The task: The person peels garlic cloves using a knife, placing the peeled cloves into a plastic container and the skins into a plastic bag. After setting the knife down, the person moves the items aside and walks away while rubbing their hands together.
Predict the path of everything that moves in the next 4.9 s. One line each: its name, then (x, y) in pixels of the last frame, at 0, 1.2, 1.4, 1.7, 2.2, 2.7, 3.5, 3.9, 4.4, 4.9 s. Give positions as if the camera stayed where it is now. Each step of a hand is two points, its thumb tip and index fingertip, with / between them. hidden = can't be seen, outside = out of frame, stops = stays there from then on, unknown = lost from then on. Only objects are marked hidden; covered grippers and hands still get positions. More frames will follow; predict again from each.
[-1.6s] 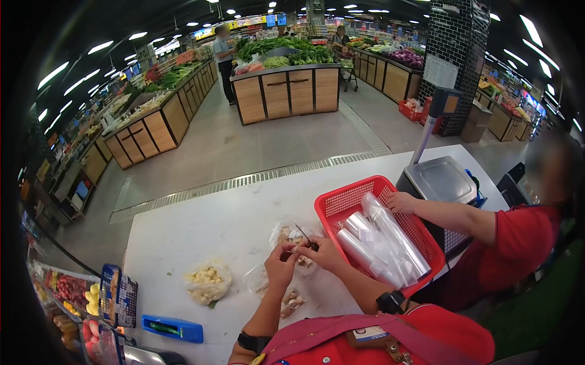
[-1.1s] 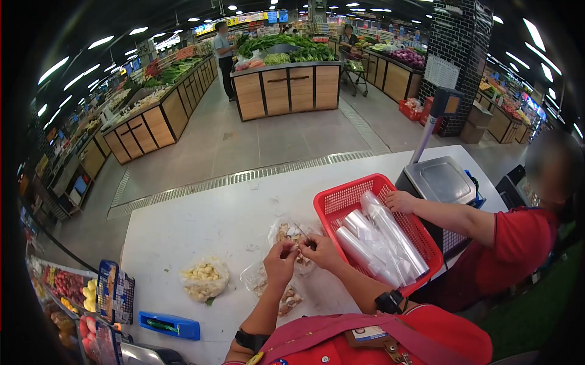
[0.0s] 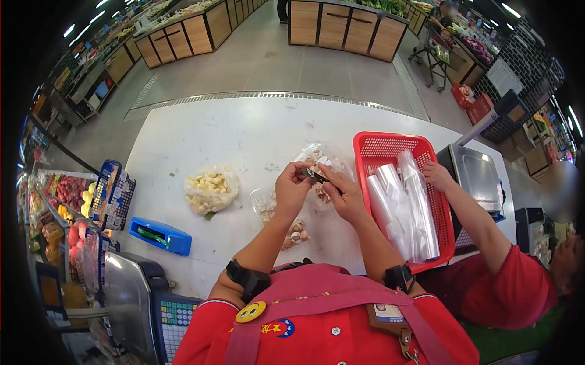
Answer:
small black-handled knife: (319, 178) (333, 168) (336, 177) (341, 170) (345, 169) (339, 170) (352, 173) (339, 173) (323, 168) (316, 175)
garlic clove: (308, 172) (305, 165) (308, 169) (314, 176) (315, 175) (319, 178) (309, 173) (311, 172) (311, 172) (310, 177)
left hand: (313, 178)/(311, 166) (308, 171)/(304, 161) (311, 173)/(307, 163) (320, 182)/(314, 172) (320, 181)/(314, 169) (323, 184)/(317, 172) (307, 171)/(314, 166) (308, 173)/(313, 163) (311, 174)/(308, 169) (310, 178)/(308, 174)
right hand: (325, 186)/(322, 166) (338, 171)/(333, 165) (330, 178)/(334, 172) (331, 177)/(336, 177) (336, 175)/(337, 176) (327, 181)/(326, 179) (333, 182)/(332, 181) (334, 179)/(336, 172) (328, 181)/(326, 164) (324, 187)/(318, 170)

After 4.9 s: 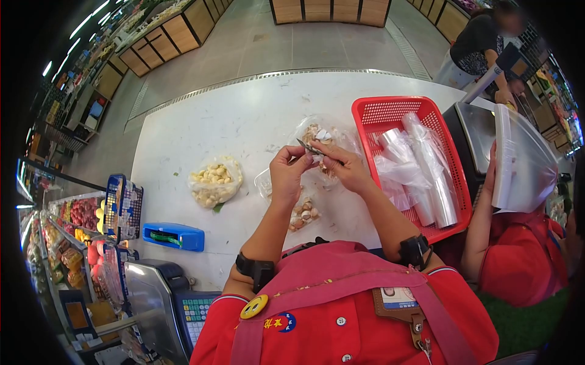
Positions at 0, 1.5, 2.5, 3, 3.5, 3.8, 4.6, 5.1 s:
left hand: (308, 155)/(305, 151) (305, 152)/(307, 141) (295, 148)/(298, 140) (297, 148)/(298, 143) (296, 148)/(297, 142) (300, 150)/(299, 142) (302, 150)/(306, 140) (303, 152)/(307, 141)

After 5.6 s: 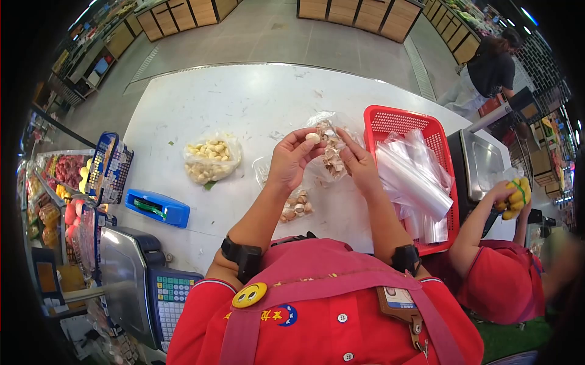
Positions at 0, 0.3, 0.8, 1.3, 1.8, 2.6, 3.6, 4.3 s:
small black-handled knife: (336, 136) (326, 147) (332, 138) (331, 140) (327, 146) (334, 139) (340, 142) (343, 150)
garlic clove: (313, 139) (315, 138) (314, 139) (318, 141) (316, 138) (315, 137) (289, 135) (210, 142)
left hand: (313, 139)/(314, 129) (315, 141)/(317, 132) (312, 140)/(317, 130) (314, 142)/(320, 131) (315, 144)/(319, 129) (308, 138)/(315, 126) (287, 137)/(295, 124) (216, 139)/(209, 135)
right hand: (343, 150)/(340, 135) (334, 159)/(328, 138) (341, 154)/(335, 137) (337, 155)/(330, 139) (333, 161)/(326, 141) (340, 154)/(336, 133) (340, 150)/(335, 137) (340, 154)/(342, 149)

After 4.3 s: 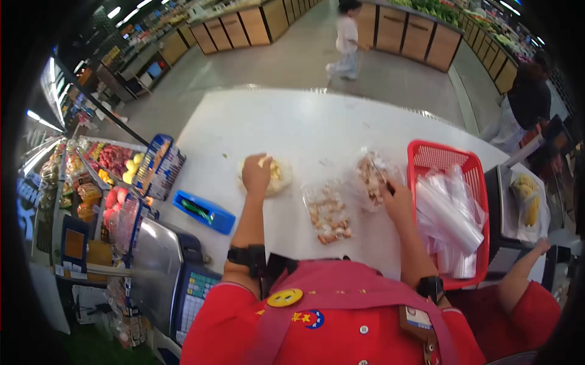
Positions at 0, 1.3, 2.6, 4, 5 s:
small black-handled knife: (385, 181) (384, 180) (392, 175) stops
left hand: (270, 158)/(263, 154) (346, 227)/(346, 222) (377, 190)/(379, 178) (378, 180)/(374, 171) (378, 181)/(376, 175)

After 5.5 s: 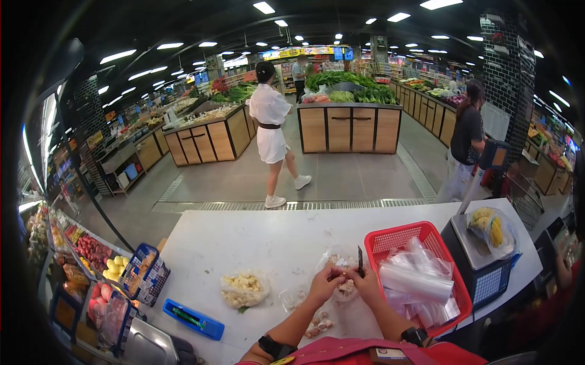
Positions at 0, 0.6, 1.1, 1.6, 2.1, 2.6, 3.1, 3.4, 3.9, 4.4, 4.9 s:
small black-handled knife: (360, 264) (353, 272) (354, 268) (347, 271) (338, 266) (332, 270) (338, 268) (351, 264) (332, 270) (346, 264) (335, 269)
garlic clove: (343, 271) (333, 274) (340, 275) (335, 274) (329, 270) (327, 271) (332, 270) stops
left hand: (343, 278)/(343, 273) (338, 277)/(334, 270) (343, 281)/(342, 275) (340, 279)/(336, 275) (331, 272)/(328, 264) (330, 274)/(330, 269) (334, 271)/(332, 269) (334, 268)/(331, 262) (332, 271)/(330, 266) stops
right hand: (349, 273)/(349, 272) (348, 276)/(350, 272) (345, 275)/(347, 275) (345, 277)/(348, 278) (343, 275)/(342, 263) (343, 278)/(336, 265) (342, 275)/(338, 263) (351, 267)/(346, 262) (341, 277)/(336, 264) (349, 270)/(345, 261) (342, 279)/(335, 266)

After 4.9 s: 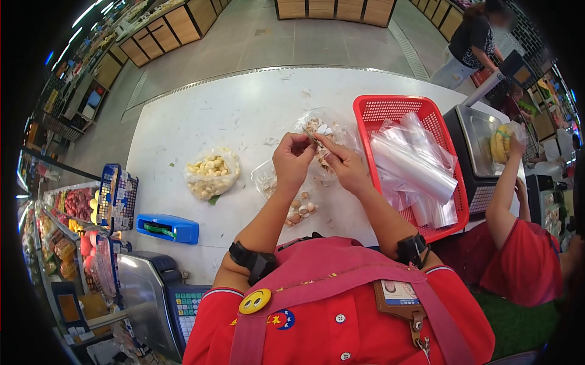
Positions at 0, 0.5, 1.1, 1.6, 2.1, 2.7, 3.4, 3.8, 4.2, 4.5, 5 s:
small black-handled knife: (316, 141) (329, 138) (344, 135) (353, 134) (344, 140) (332, 138) (329, 136) (334, 139) (319, 136) (318, 148) hidden
garlic clove: (311, 140) (306, 133) (332, 141) (327, 145) (320, 151) (309, 139) (316, 145) (309, 140) (312, 143) (309, 143) (309, 137)
left hand: (314, 144)/(309, 140) (310, 140)/(301, 127) (329, 147)/(326, 142) (327, 149)/(323, 145) (321, 154)/(323, 146) (305, 140)/(308, 135) (315, 147)/(316, 136) (310, 147)/(309, 130) (316, 151)/(309, 139) (316, 148)/(307, 132) (309, 144)/(305, 130)
right hand: (326, 156)/(317, 137) (334, 142)/(328, 131) (332, 144)/(332, 153) (335, 144)/(335, 149) (331, 150)/(329, 152) (333, 149)/(335, 135) (337, 147)/(328, 134) (331, 147)/(330, 134) (327, 152)/(329, 133) (325, 157)/(319, 137) (333, 145)/(323, 141)

